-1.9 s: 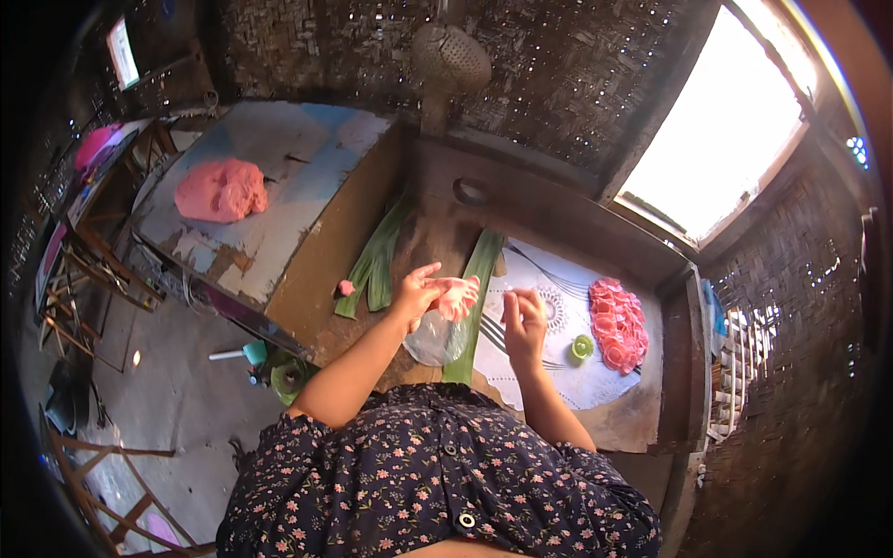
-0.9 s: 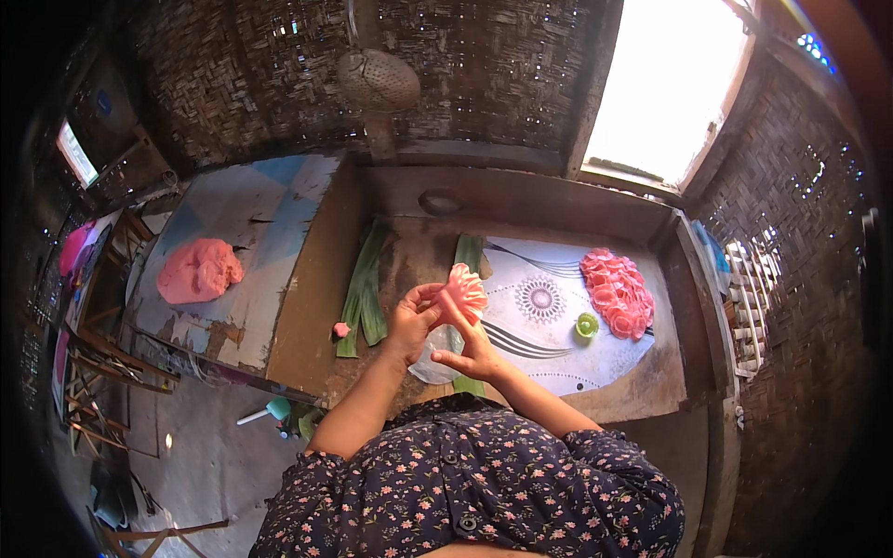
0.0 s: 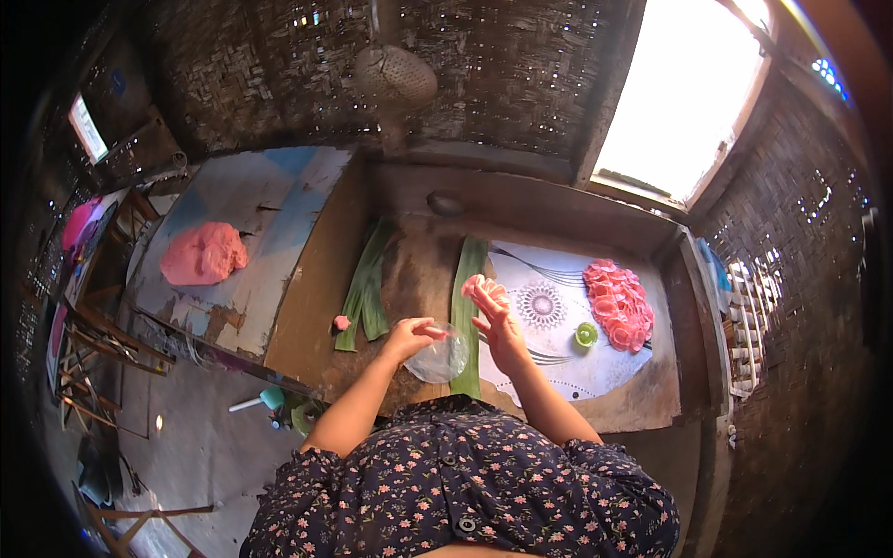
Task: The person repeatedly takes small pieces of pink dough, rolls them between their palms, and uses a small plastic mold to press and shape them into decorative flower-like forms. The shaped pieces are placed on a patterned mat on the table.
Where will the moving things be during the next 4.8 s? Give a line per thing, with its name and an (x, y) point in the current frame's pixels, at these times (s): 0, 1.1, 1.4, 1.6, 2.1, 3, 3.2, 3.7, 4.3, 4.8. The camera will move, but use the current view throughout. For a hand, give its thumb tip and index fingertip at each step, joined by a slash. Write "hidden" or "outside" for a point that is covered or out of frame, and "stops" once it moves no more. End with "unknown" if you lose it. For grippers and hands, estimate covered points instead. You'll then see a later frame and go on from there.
pink dough flower: (484, 292) (456, 327) (453, 317) (450, 321) (419, 323) (421, 296) (426, 299) (428, 322) (429, 337) (423, 353)
left hand: (432, 332)/(433, 316) (434, 292)/(465, 311) (423, 283)/(457, 299) (425, 286)/(457, 305) (398, 290)/(426, 306) (380, 284)/(410, 283) (380, 281)/(416, 286) (375, 282)/(425, 300) (374, 292)/(433, 314) (383, 313)/(436, 335)
right hand: (501, 311)/(478, 286) (518, 287)/(485, 276) (491, 294)/(462, 303) (474, 299)/(460, 305) (446, 329)/(450, 322) (452, 294)/(446, 291) (452, 291)/(444, 289) (460, 299)/(444, 299) (451, 338)/(458, 321) (447, 338)/(447, 305)

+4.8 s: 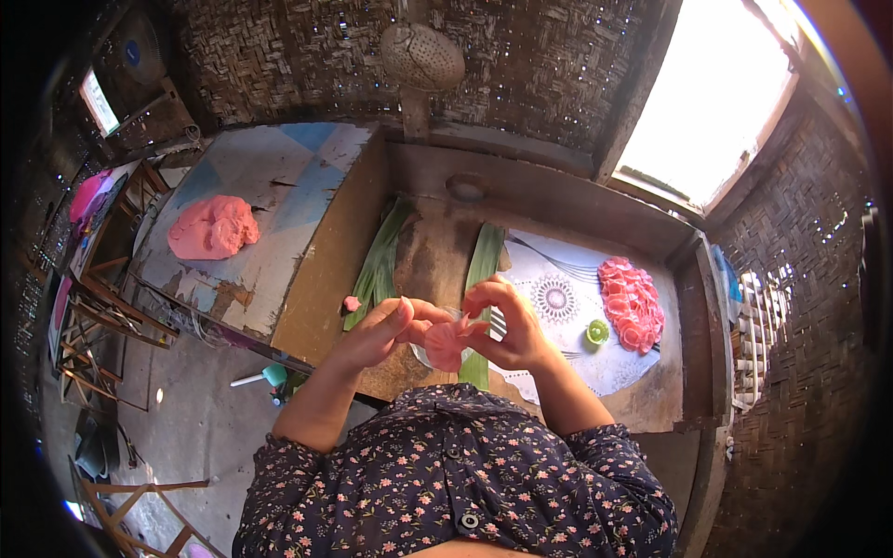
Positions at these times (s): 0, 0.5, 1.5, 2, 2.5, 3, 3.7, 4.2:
pink dough flower: (445, 345) (453, 307) (546, 294) stops
pink dough piece: (441, 329) (441, 329) (441, 329) (413, 317) (459, 301) (448, 313) (433, 329) (443, 319)
left hand: (401, 299)/(452, 324) (433, 293)/(441, 276) (383, 324)/(387, 312) (425, 347)/(405, 331) (358, 309)/(360, 300) (463, 305)/(446, 297) (350, 300)/(373, 312) (339, 287)/(368, 312)
right hand: (464, 327)/(467, 294) (472, 306)/(471, 261) (564, 298)/(573, 281) (425, 332)/(427, 321) (503, 295)/(485, 290) (458, 285)/(450, 301) (524, 310)/(547, 288) (580, 334)/(602, 325)

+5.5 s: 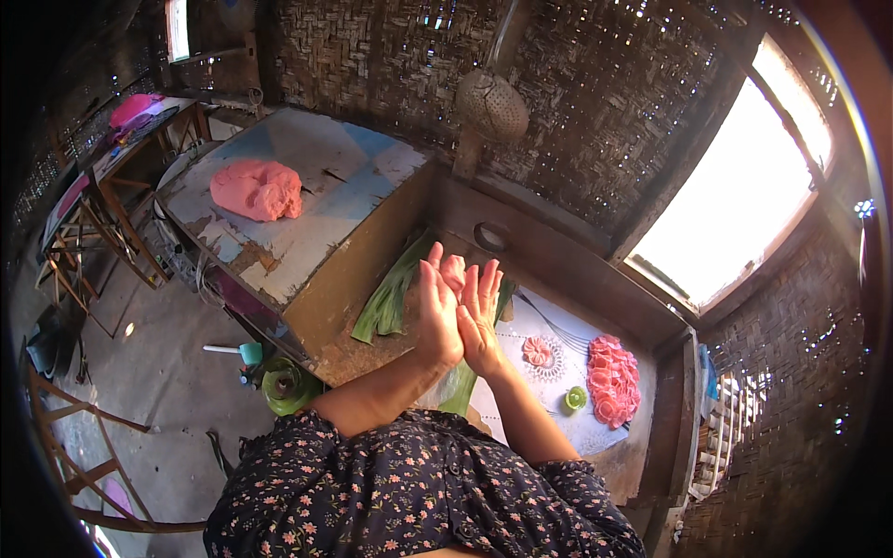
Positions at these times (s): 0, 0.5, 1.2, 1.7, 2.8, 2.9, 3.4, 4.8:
pink dough piece: (452, 272) (445, 270) (377, 244) (338, 256) (260, 255) (257, 253) (246, 241) (248, 238)
left hand: (415, 262)/(440, 246) (414, 276)/(431, 239) (345, 239)/(379, 210) (324, 261)/(356, 223) (222, 263)/(257, 220) (222, 263)/(256, 219) (207, 254)/(241, 209) (206, 250)/(240, 208)
right hand: (459, 315)/(476, 273) (400, 398)/(398, 306) (382, 371)/(373, 282) (398, 285)/(406, 294) (375, 340)/(384, 348) (374, 341)/(383, 350) (352, 361)/(357, 362) (345, 394)/(337, 387)

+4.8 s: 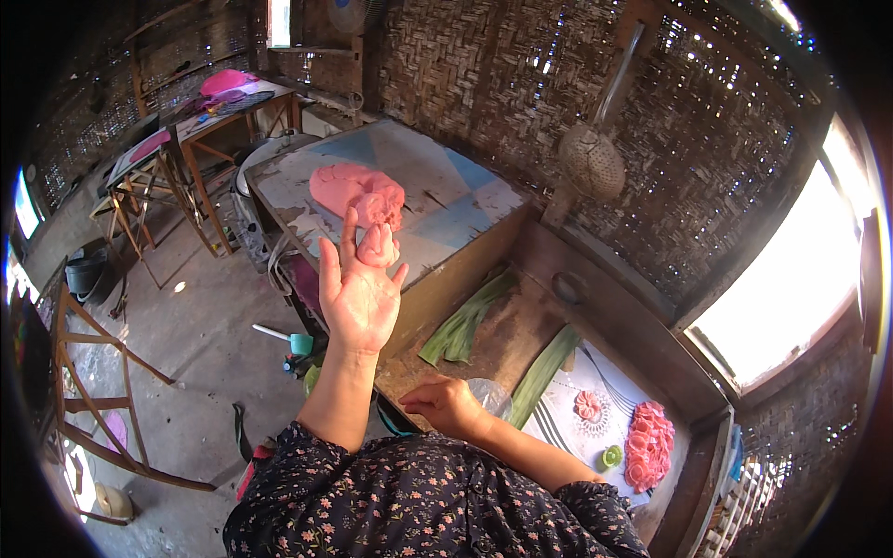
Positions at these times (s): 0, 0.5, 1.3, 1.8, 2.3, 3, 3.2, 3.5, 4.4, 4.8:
pink dough piece: (377, 247) (379, 248) (486, 294) (450, 255) (529, 315) (440, 236) (467, 250) (510, 274) hidden hidden
left hand: (315, 243)/(356, 211) (316, 246)/(359, 213) (410, 275)/(462, 243) (375, 245)/(433, 214) (456, 294)/(510, 269) (365, 257)/(431, 207) (441, 282)/(501, 261) (423, 276)/(485, 220) (497, 288)/(526, 237) (495, 267)/(521, 221)
right hand: (410, 409)/(404, 401) (408, 400)/(398, 399) (418, 401)/(442, 321) (418, 414)/(417, 348) (436, 391)/(472, 326) (458, 403)/(489, 334) (443, 409)/(463, 331) (469, 406)/(508, 328) (498, 397)/(563, 271) (482, 409)/(558, 277)

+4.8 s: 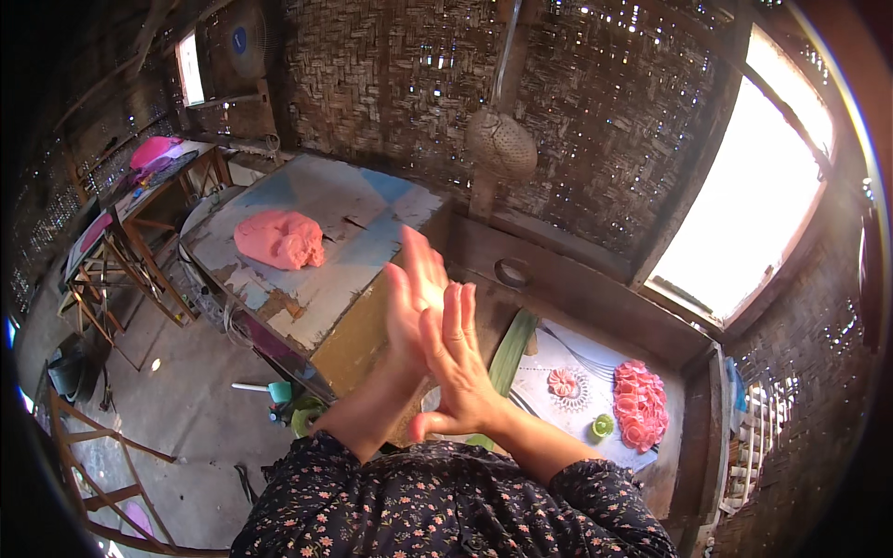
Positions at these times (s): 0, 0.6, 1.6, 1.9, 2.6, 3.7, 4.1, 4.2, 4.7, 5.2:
pink dough piece: hidden hidden hidden hidden hidden (464, 379) (515, 409) (519, 416) stops
round clear plastic sheet: (442, 426) (442, 426) (442, 426) (442, 426) (442, 426) (442, 426) (442, 426) (421, 397) (443, 399) (466, 399)
left hand: (386, 285)/(414, 229) (459, 296)/(492, 262) (439, 305)/(477, 263) (461, 383)/(502, 315) (489, 347)/(519, 330) (444, 325)/(478, 325) (442, 403)/(425, 396) (447, 406)/(434, 400) (442, 402)/(429, 398) (439, 393)/(429, 391)
right hand: (412, 424)/(447, 279) (438, 367)/(495, 255) (434, 397)/(481, 269) (444, 468)/(460, 397) (498, 467)/(515, 343) (458, 359)/(467, 321) (519, 395)/(516, 393) (521, 411)/(521, 403) stops

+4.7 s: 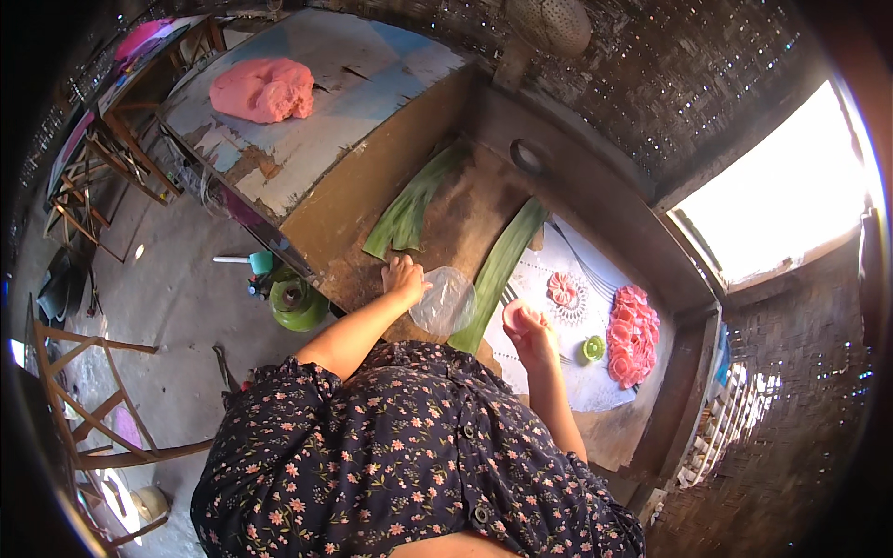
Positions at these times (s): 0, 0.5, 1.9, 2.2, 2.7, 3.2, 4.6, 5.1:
pink dough piece: (519, 317) (512, 316) (506, 288) (477, 314) (477, 318) (509, 236) (483, 229) (514, 243)
round clear plastic sheet: (442, 300) (451, 301) (511, 279) (474, 304) (478, 301) (511, 244) (452, 304) (452, 304)
left hand: (429, 285)/(416, 279) (428, 275)/(417, 271) (445, 352)/(460, 349) (446, 355)/(457, 353) (437, 358)/(442, 361) (422, 359)/(437, 364) (477, 234)/(476, 207) (491, 247)/(493, 226)
right hand: (524, 311)/(524, 303) (517, 312)/(519, 305) (496, 286)/(502, 280) (475, 311)/(486, 305) (471, 315)/(492, 299) (505, 235)/(526, 223) (490, 297)/(534, 257) (470, 295)/(511, 236)

